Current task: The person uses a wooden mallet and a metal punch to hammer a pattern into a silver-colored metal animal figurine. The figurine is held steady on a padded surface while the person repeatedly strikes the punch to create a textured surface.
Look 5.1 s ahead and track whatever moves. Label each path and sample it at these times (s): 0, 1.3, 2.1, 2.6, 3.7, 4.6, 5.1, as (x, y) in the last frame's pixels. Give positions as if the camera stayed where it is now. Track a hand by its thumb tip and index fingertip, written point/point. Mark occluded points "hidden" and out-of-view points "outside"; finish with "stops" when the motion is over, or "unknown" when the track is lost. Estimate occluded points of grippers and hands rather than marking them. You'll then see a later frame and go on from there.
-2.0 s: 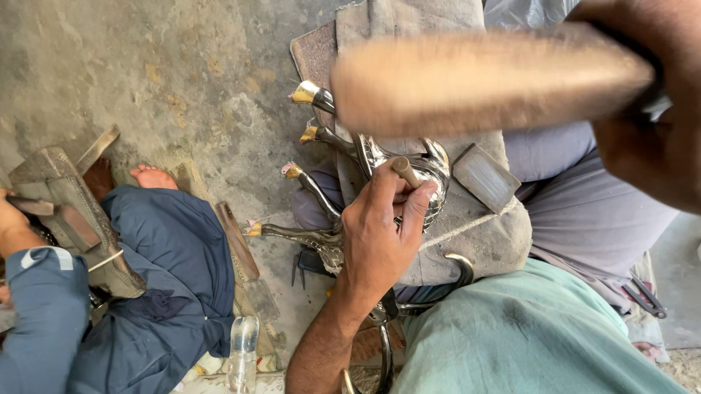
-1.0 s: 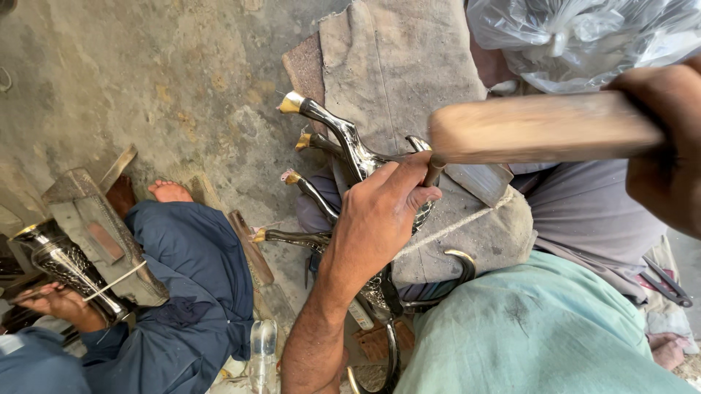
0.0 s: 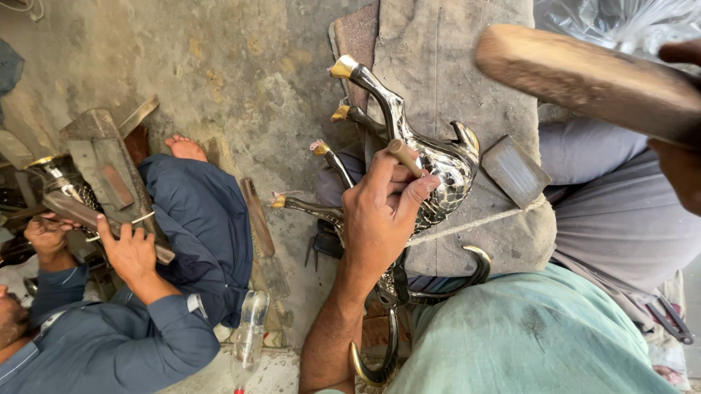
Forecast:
wooden mallet: (608, 85) (516, 45) (540, 118) (550, 92) (561, 93) (565, 100) (552, 134)
metal punch: (410, 161) (408, 168) (408, 181) (398, 161) (434, 166) (435, 165) (437, 172)
left hand: (433, 177)/(415, 154) (431, 182)/(414, 168) (435, 188)/(420, 172) (424, 176)/(406, 165) (451, 185)/(436, 154) (447, 187)/(437, 155) (450, 189)/(434, 168)
right hand: (673, 126)/(636, 65) (606, 83)/(554, 27) (616, 99)/(548, 46) (643, 105)/(580, 47) (634, 108)/(585, 64) (629, 128)/(598, 68) (633, 134)/(596, 77)

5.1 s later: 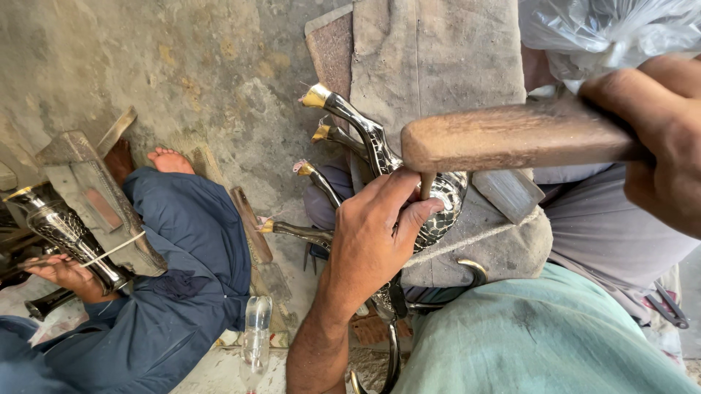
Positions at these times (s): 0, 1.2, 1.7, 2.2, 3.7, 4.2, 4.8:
wooden mallet: (548, 136) (644, 56) (533, 125) (553, 120) (548, 133) (568, 164) (531, 256)
metal punch: (426, 185) (450, 173) (461, 175) (466, 171) (464, 182) (472, 167) (330, 286)
left hand: (440, 203)/(422, 181) (462, 198)/(453, 154) (469, 200)/(460, 161) (475, 198)/(463, 161) (476, 203)/(466, 167) (458, 192)/(470, 155) (351, 291)/(333, 271)
right hand: (635, 133)/(593, 75) (606, 124)/(643, 72) (592, 158)/(598, 101) (599, 156)/(608, 112) (572, 189)/(607, 141) (604, 212)/(629, 183) (518, 299)/(501, 260)

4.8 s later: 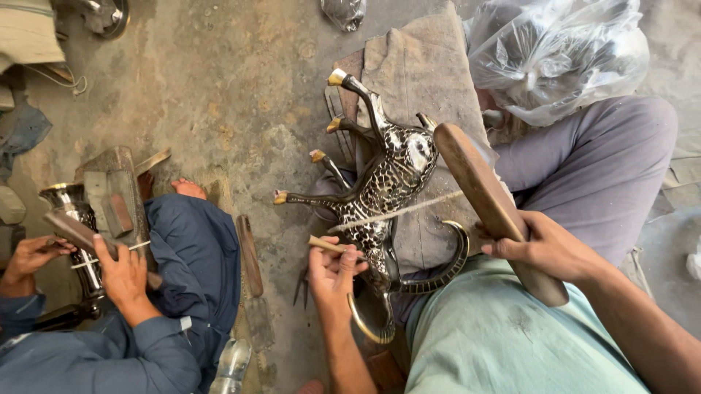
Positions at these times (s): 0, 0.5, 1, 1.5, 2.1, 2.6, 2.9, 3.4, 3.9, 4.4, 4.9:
wooden mallet: (498, 213) (521, 190) (556, 157) (538, 166) (511, 166) (512, 167) (537, 151) (506, 163) (548, 140) (512, 174) (465, 261)
metal punch: (333, 246) (437, 280) (366, 224) (401, 160) (417, 159) (415, 158) (413, 158) (414, 158) (415, 158) (411, 162) (273, 184)
silver horned animal figurine: (383, 188) (383, 188) (383, 188) (383, 188) (383, 188) (383, 188) (383, 188) (383, 188) (383, 188) (383, 188) (365, 200)
left hand: (350, 248)/(336, 237) (450, 292)/(446, 267) (382, 228)/(379, 218) (415, 169)/(401, 150) (422, 170)/(421, 147) (415, 172)/(417, 151) (420, 170)/(415, 148) (420, 170)/(418, 152) (420, 171)/(417, 148) (415, 174)/(415, 145) (284, 173)/(267, 168)
right hand: (491, 247)/(479, 227) (502, 227)/(495, 214) (531, 218)/(561, 194) (543, 199)/(561, 166) (533, 193)/(537, 158) (525, 189)/(538, 146) (529, 184)/(538, 146) (526, 186)/(524, 142) (527, 174)/(533, 131) (521, 207)/(525, 164) (483, 280)/(453, 243)

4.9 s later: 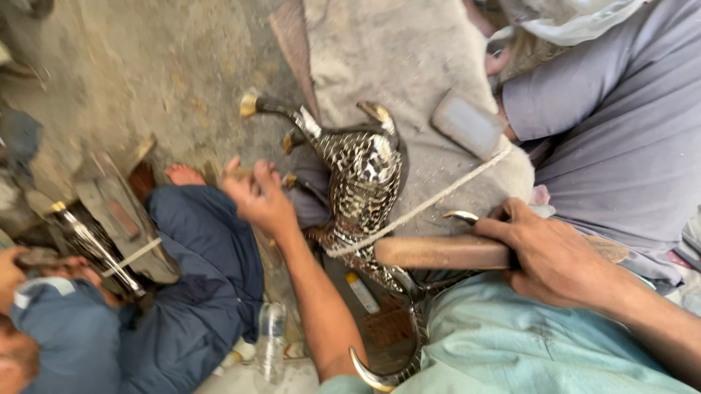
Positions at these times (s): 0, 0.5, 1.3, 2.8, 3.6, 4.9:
wooden mallet: (487, 253) (470, 279) (512, 152) (527, 130) (504, 143) (520, 125)
metal punch: (252, 175) (280, 138) (265, 161) (386, 149) hidden (383, 149)
left hand: (263, 161)/(243, 157) (288, 136)/(275, 130) (289, 161)/(266, 144) (397, 160)/(385, 135) stops
right hand: (510, 276)/(472, 232) (487, 294)/(472, 267) (502, 214)/(525, 177) (565, 159)/(565, 86) (557, 162)/(551, 112) (551, 159)/(556, 102)

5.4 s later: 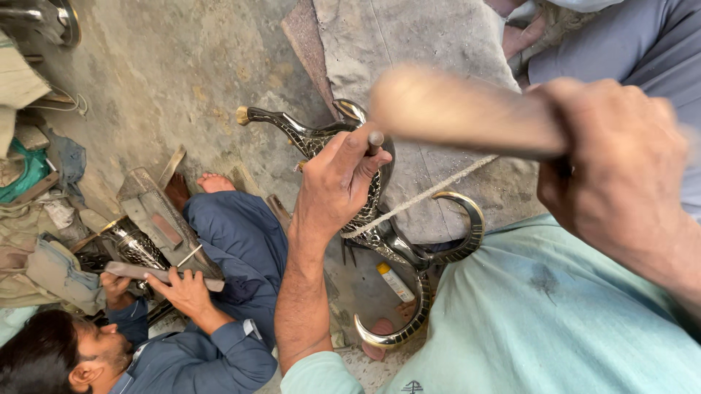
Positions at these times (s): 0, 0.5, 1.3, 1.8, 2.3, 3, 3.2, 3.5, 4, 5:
wooden mallet: (498, 116) (510, 104) (507, 133) (531, 131) (508, 121) (518, 131) (510, 129) (510, 117) (512, 108) (518, 144)
metal punch: (373, 142) (370, 133) hidden hidden (380, 162) (372, 155) (370, 153) (366, 150) (336, 154) (373, 174)
left hand: (388, 155)/(379, 128) (380, 148)/(370, 123) (384, 169)/(376, 151) (384, 167)/(378, 146) (389, 168)/(380, 144) (386, 166)/(382, 140) (384, 163)/(377, 137) (379, 156)/(372, 132) (365, 156)/(348, 139) (369, 178)/(364, 158)
right hand: (547, 139)/(546, 100) (586, 146)/(563, 90) (531, 142)/(534, 97) (534, 141)/(529, 105) (539, 135)/(535, 102) (541, 141)/(530, 103) (547, 140)/(534, 106) (545, 155)/(552, 101) (568, 137)/(563, 106) (542, 151)/(538, 106)

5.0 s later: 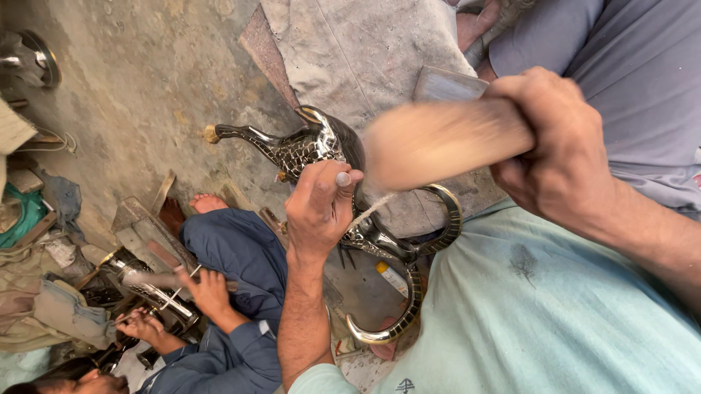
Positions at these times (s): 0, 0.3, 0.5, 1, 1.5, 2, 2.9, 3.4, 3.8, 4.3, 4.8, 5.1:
wooden mallet: (471, 137) (484, 136) (486, 134) (476, 128) (479, 135) (483, 134) (455, 130) (469, 144) (518, 123) (474, 167) (431, 176) (446, 177)
metal punch: (342, 181) (343, 180) (344, 180) (347, 178) hidden hidden hidden (342, 166) (294, 198) (318, 210) hidden hidden
left hand: (341, 184)/(326, 167) (348, 180)/(324, 167) (351, 175)/(341, 162) (351, 178)/(341, 165) (348, 176)/(340, 155) (348, 173)/(335, 152) (353, 168)/(344, 149) (352, 171)/(335, 157) (315, 192)/(289, 178) (326, 194)/(309, 188) (312, 195)/(289, 191) (321, 196)/(305, 182)
right hand: (496, 141)/(482, 99) (496, 133)/(476, 101) (502, 135)/(478, 99) (504, 153)/(478, 101) (498, 146)/(481, 91) (515, 141)/(488, 100) (507, 133)/(478, 85) (525, 160)/(508, 118) (546, 188)/(542, 112) (510, 189)/(486, 135) (472, 178)/(445, 132) (457, 177)/(418, 141)

